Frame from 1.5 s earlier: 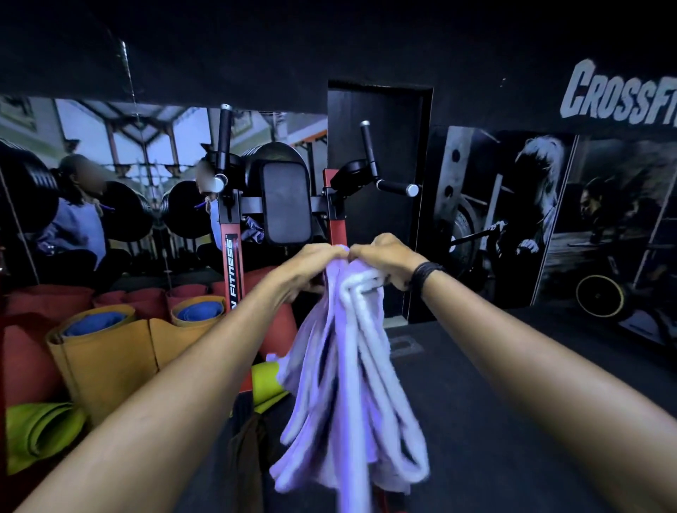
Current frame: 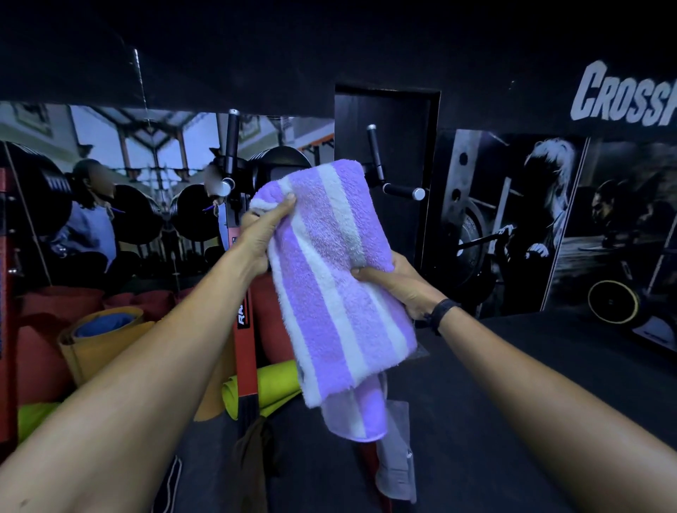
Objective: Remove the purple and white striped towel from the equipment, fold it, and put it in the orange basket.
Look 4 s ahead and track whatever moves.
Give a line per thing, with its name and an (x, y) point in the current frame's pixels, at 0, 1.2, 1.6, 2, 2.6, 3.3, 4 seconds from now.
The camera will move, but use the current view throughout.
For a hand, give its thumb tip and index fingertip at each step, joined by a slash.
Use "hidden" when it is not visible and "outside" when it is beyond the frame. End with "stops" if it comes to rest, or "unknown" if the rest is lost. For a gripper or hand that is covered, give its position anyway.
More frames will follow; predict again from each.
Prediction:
purple and white striped towel: (336, 291) (555, 465) hidden hidden hidden hidden hidden
left hand: (296, 200)/(290, 202) (430, 333)/(418, 314) outside unknown
right hand: (354, 276)/(355, 261) (568, 427)/(586, 411) unknown

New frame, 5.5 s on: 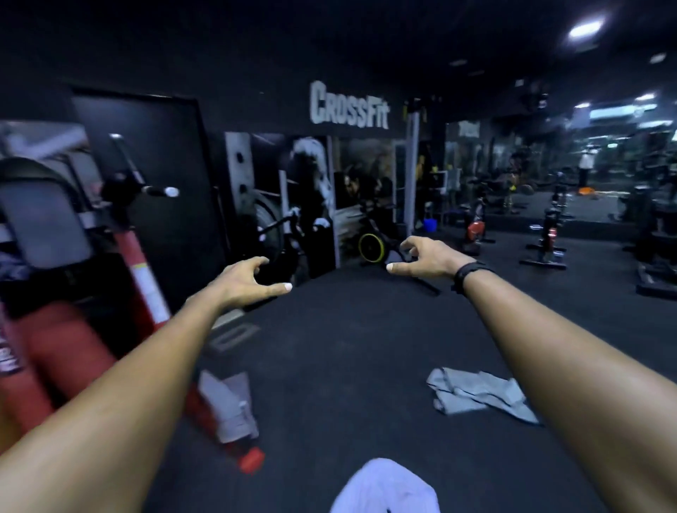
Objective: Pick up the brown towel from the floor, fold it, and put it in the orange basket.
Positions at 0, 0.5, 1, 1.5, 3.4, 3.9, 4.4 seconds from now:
brown towel: hidden outside outside outside (51, 495) (16, 379) (7, 319)
left hand: (291, 284)/(269, 259) outside outside outside unknown
right hand: (386, 265)/(400, 246) (128, 282)/(154, 259) (79, 296)/(97, 278) (49, 334)/(61, 324) (65, 446)/(58, 447) (9, 336)/(15, 334) (4, 257)/(5, 253)

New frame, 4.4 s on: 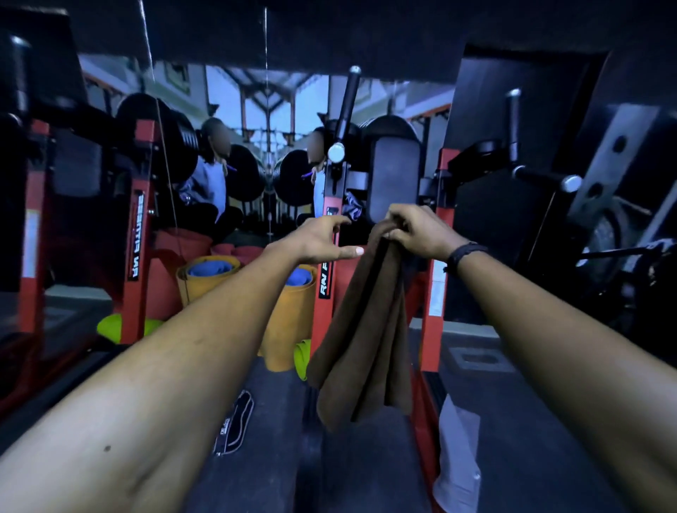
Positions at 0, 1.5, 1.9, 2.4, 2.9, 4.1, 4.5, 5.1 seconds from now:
brown towel: (367, 333) outside hidden hidden hidden outside outside outside
left hand: (363, 252)/(349, 221) (333, 306)/(326, 267) (438, 279)/(457, 278) outside outside (226, 247)/(230, 261) (220, 259)/(218, 255) (222, 323)/(231, 312)
right hand: (387, 235)/(390, 231) outside (582, 442)/(554, 436) outside outside outside outside outside

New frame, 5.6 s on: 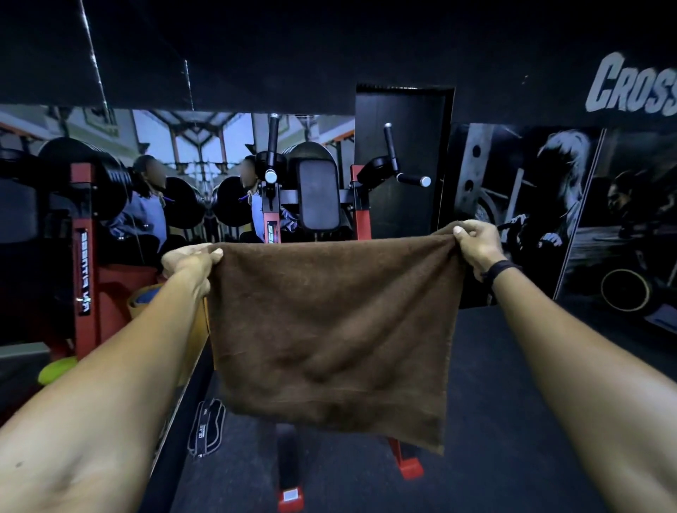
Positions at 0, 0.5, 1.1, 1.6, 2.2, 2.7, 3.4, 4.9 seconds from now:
brown towel: (336, 333) (333, 337) (340, 360) (347, 339) (326, 331) (319, 333) (327, 321) (340, 308)
left hand: (223, 250)/(220, 244) (211, 246)/(215, 255) (332, 232)/(324, 241) (355, 241)/(357, 237) (331, 224)/(338, 217) (279, 231)/(283, 227) (257, 206)/(273, 224) (282, 233)/(297, 248)
right hand: (455, 231)/(451, 233) (429, 255)/(432, 238) (342, 232)/(352, 232) (367, 200)/(369, 224) (349, 294)/(345, 281) (369, 277)/(382, 272) (362, 256)/(359, 254) (381, 245)/(390, 209)

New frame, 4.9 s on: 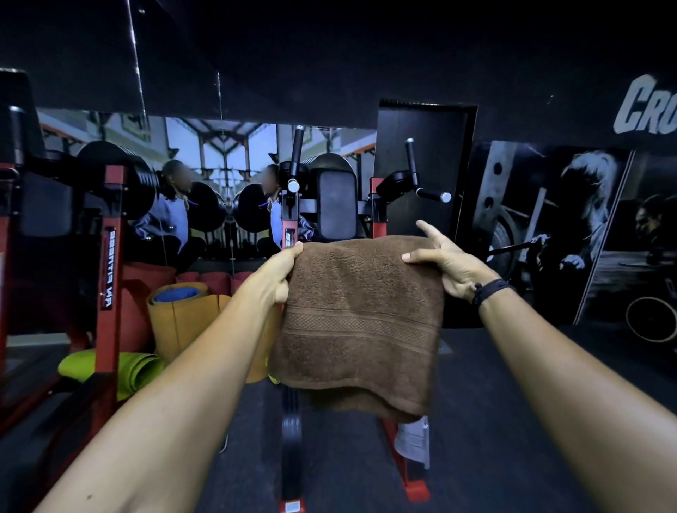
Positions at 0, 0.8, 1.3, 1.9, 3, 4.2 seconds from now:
brown towel: (360, 319) (384, 310) (383, 319) (361, 325) (407, 317) hidden
left hand: (307, 243)/(321, 258) (301, 268)/(343, 272) (278, 288)/(321, 276) (339, 289)/(320, 247) (348, 271)/(332, 261) unknown
right hand: (404, 260)/(413, 225) (418, 253)/(396, 214) (431, 260)/(426, 231) (418, 300)/(410, 288) (429, 261)/(438, 263) unknown

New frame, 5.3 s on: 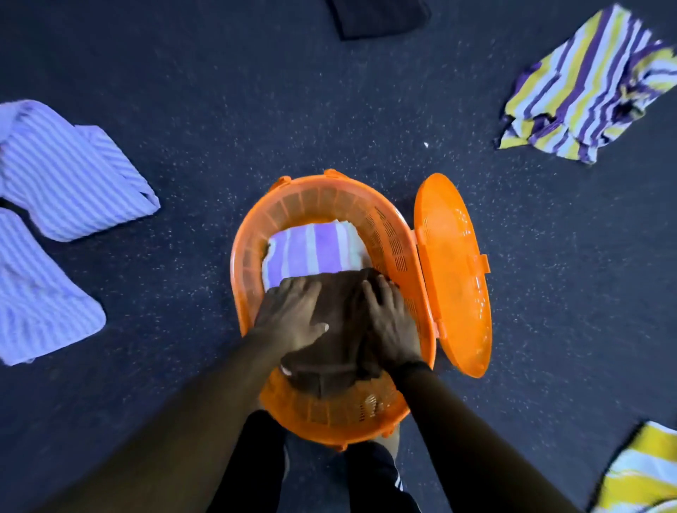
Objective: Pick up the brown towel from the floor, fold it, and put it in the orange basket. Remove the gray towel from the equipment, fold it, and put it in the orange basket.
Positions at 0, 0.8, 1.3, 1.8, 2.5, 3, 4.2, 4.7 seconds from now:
left hand: (330, 320)/(319, 275) (332, 330)/(318, 258) unknown
right hand: (367, 316)/(370, 283) (353, 319)/(355, 276) unknown

